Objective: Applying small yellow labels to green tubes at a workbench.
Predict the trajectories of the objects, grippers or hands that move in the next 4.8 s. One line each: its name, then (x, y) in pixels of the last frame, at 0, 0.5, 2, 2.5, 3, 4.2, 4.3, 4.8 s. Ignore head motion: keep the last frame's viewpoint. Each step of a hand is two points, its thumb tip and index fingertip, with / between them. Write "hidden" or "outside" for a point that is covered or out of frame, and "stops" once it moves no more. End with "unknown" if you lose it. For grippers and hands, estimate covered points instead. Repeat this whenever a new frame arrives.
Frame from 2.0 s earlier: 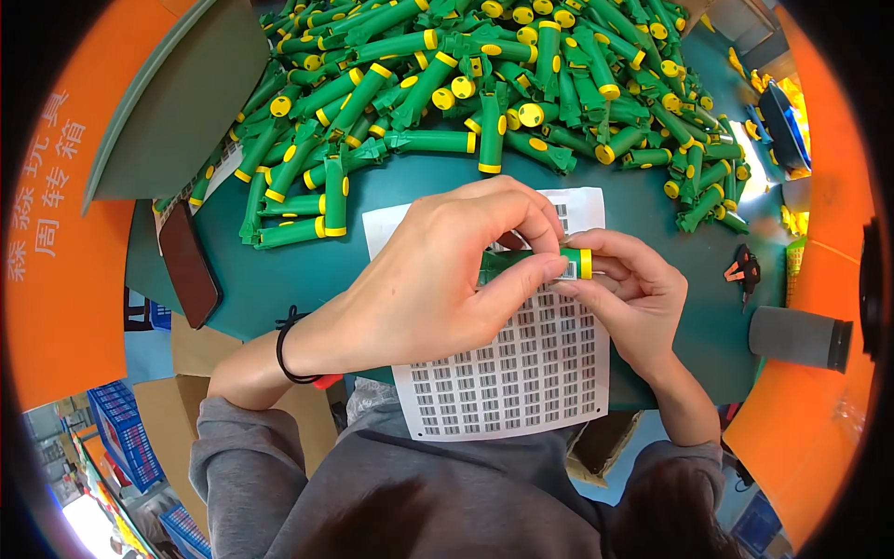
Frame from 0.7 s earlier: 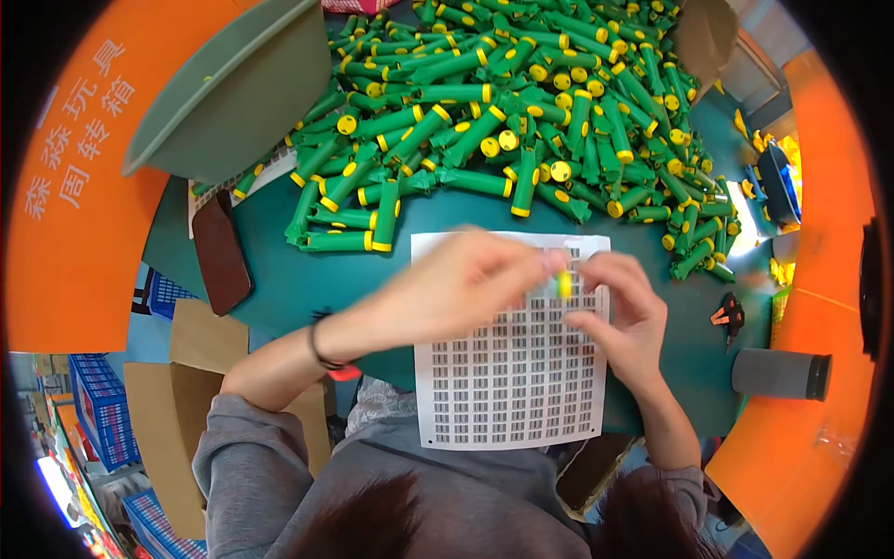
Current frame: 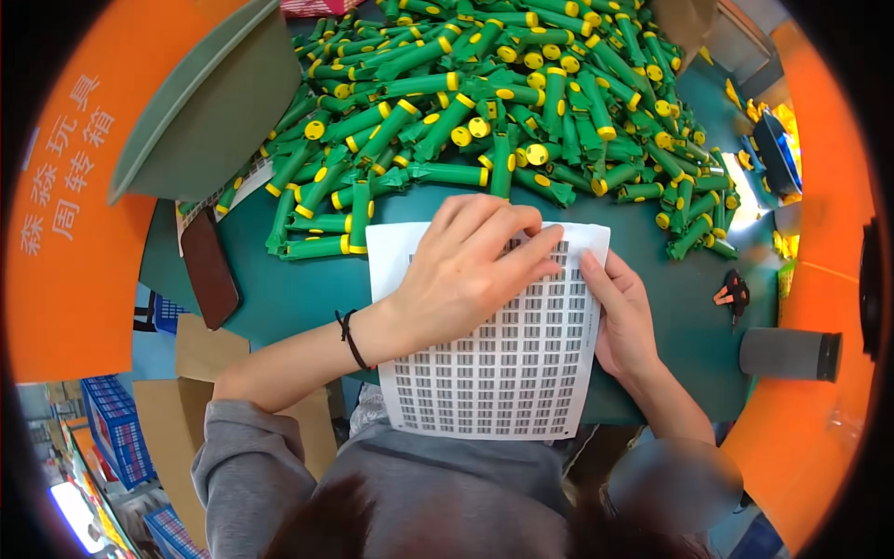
green tube with yellow cap: (616, 176) (616, 176) (651, 199) (561, 248) (558, 263) (557, 264) (557, 263) (547, 273)
left hand: (539, 273)/(560, 234) (550, 271)/(552, 241) (528, 235)/(529, 204) (539, 252)/(541, 210) (570, 267)/(570, 259) (565, 267)/(567, 253) (566, 268)/(567, 253) (571, 263)/(555, 288)
right hand: (586, 258)/(562, 243) (577, 277)/(574, 260) (628, 207)/(640, 180) (583, 284)/(596, 239) (582, 291)/(593, 241) (579, 298)/(593, 252) (580, 297)/(595, 252) (568, 302)/(578, 259)

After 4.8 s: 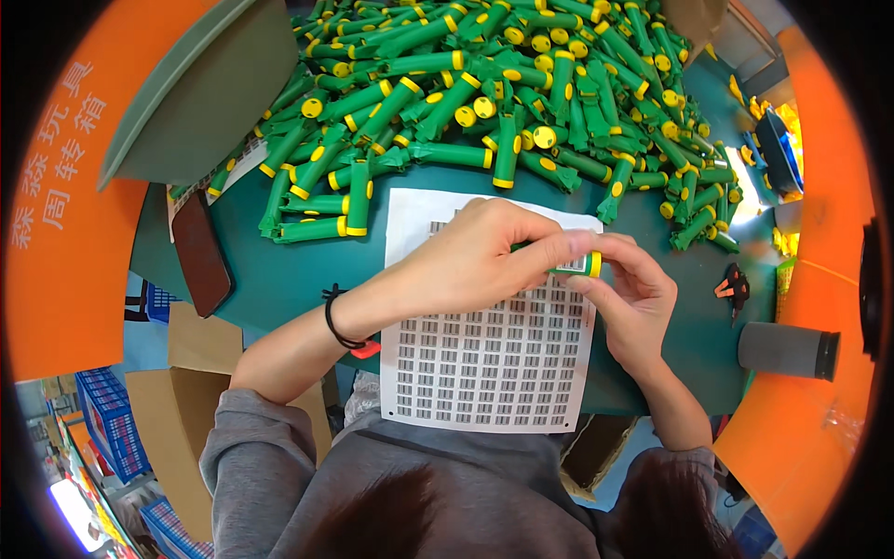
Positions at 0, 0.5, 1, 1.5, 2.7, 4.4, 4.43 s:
green tube with yellow cap: (617, 189) (617, 189) (617, 189) (617, 189) (585, 248) (540, 264) (540, 264)
left hand: (576, 251)/(558, 276) (130, 65)/(130, 55) (535, 253)/(550, 219) (533, 249)/(549, 223) (545, 268)/(559, 167) (554, 261)/(553, 251) (554, 261)/(553, 252)
right hand: (571, 291)/(582, 247) (565, 255)/(585, 206) (578, 247)/(556, 241) (597, 250)/(567, 246) (589, 267)/(597, 234) (567, 296)/(576, 244) (567, 297)/(576, 245)

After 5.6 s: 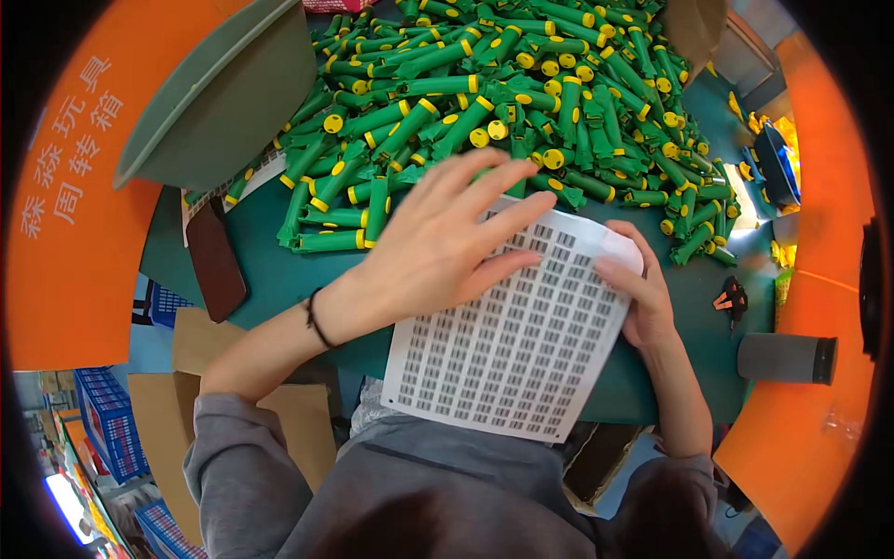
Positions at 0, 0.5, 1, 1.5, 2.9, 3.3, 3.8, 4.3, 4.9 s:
white barcode label sheet: (506, 321) (514, 340) (501, 327) (499, 322) (508, 314) stops
green tube with yellow cap: hidden hidden hidden hidden (681, 226) (565, 271) (570, 249) (546, 268) (543, 273)
left hand: (507, 237)/(535, 197) (523, 265)/(547, 230) (530, 275)/(550, 239) (534, 280)/(556, 243) (524, 251)/(520, 242) (563, 293)/(561, 166) (548, 269)/(531, 175) (560, 275)/(560, 264) (553, 276)/(554, 264)
right hand: (595, 266)/(594, 235) (594, 268)/(563, 256) (593, 267)/(566, 257) (581, 279)/(557, 269) (679, 211)/(700, 205) (585, 277)/(592, 249) (581, 285)/(588, 241) (573, 297)/(584, 249) (572, 299)/(578, 253)

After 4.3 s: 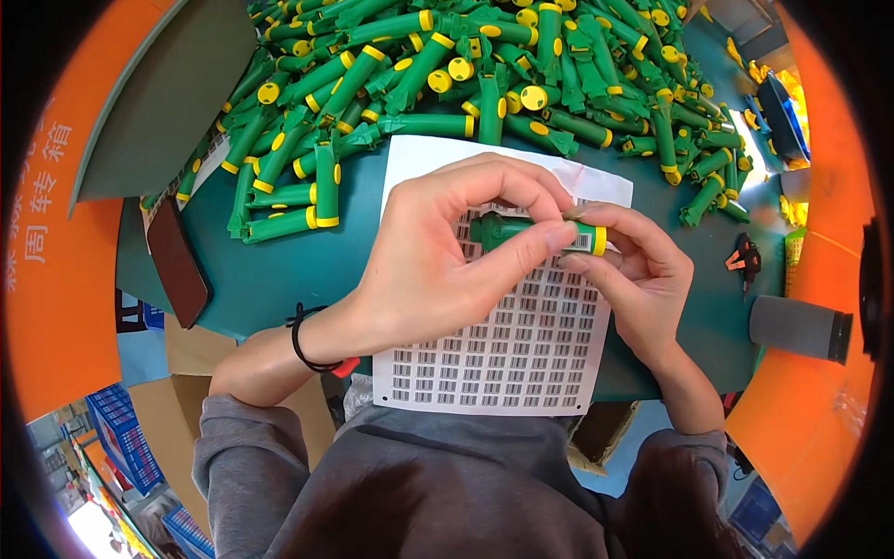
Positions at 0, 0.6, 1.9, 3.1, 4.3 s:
white barcode label sheet: (497, 285) (497, 285) (497, 285) (502, 331) (499, 332)
green tube with yellow cap: (538, 233) (534, 239) (519, 235) hidden hidden
left hand: (555, 243)/(555, 229) (547, 243)/(548, 228) (547, 265)/(545, 220) (520, 239)/(532, 203) (525, 228)/(533, 208)
right hand: (573, 265)/(584, 207) (572, 268)/(577, 213) (598, 226)/(600, 179) (567, 266)/(568, 247) (568, 219)/(563, 214)

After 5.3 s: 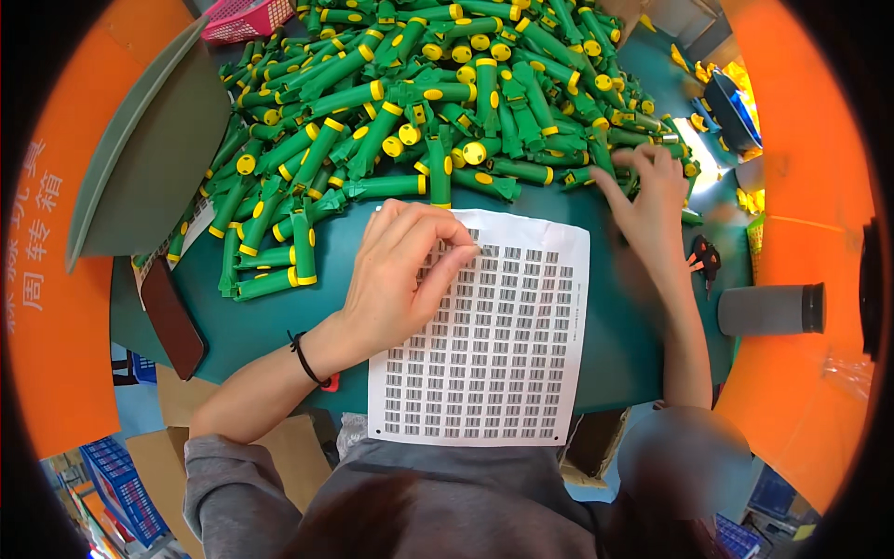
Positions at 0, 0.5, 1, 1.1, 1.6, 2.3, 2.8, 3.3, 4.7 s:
green tube with yellow cap: (603, 157) (492, 260) (480, 276) (480, 278) (475, 281) (483, 282) (478, 286) (63, 181) hidden
left hand: (468, 257)/(459, 247) (488, 276)/(477, 208) (491, 275)/(489, 264) (491, 276)/(489, 265) (490, 280)/(485, 270) (504, 290)/(502, 278) (505, 287)/(503, 280) (61, 164)/(63, 152) (462, 276)/(460, 265)
right hand: (599, 170)/(618, 150) (527, 280)/(522, 234) (526, 294)/(525, 244) (526, 294)/(525, 245) (524, 299)/(523, 250) (526, 302)/(527, 256) (520, 299)/(523, 257) (503, 237)/(519, 187) (499, 224)/(503, 221)

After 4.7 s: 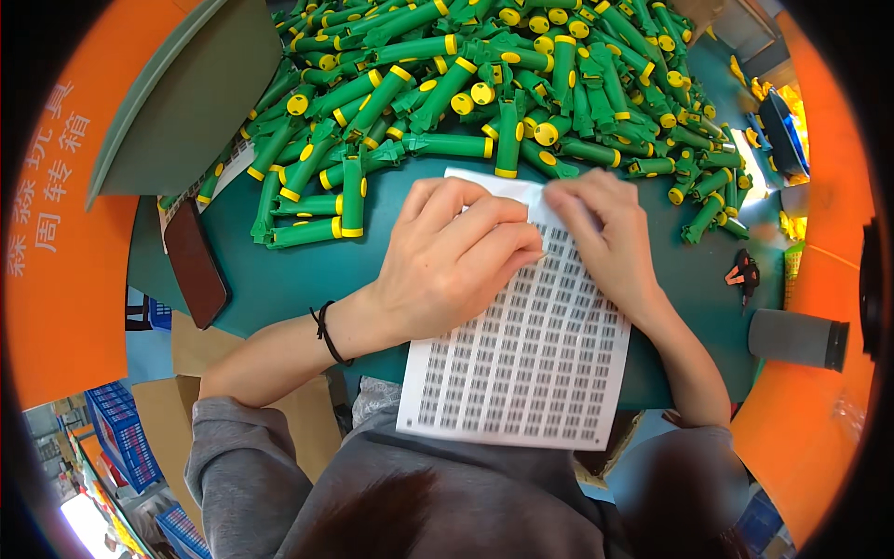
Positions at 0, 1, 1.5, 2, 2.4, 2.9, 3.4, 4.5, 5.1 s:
white barcode label sheet: (520, 319) (524, 314) (524, 314) (524, 314) (524, 314) (524, 314) (528, 310) (496, 346) (507, 319)
green tube with yellow cap: hidden (587, 230) (575, 227) (554, 247) (552, 250) (557, 262) hidden hidden hidden
left hand: (518, 248)/(521, 236) (592, 260)/(565, 111) (544, 206)/(545, 181) (565, 248)/(564, 236) (565, 248)/(562, 232) (582, 262)/(564, 275) (159, 97)/(139, 78) (485, 245)/(487, 224) (494, 247)/(487, 235)
right hand: (559, 200)/(562, 198) (585, 247)/(636, 200) (588, 254)/(595, 202) (577, 276)/(582, 224) (577, 278)/(581, 226) (566, 292)/(570, 237) (536, 222)/(541, 191) (533, 242)/(525, 231) (622, 202)/(608, 174)

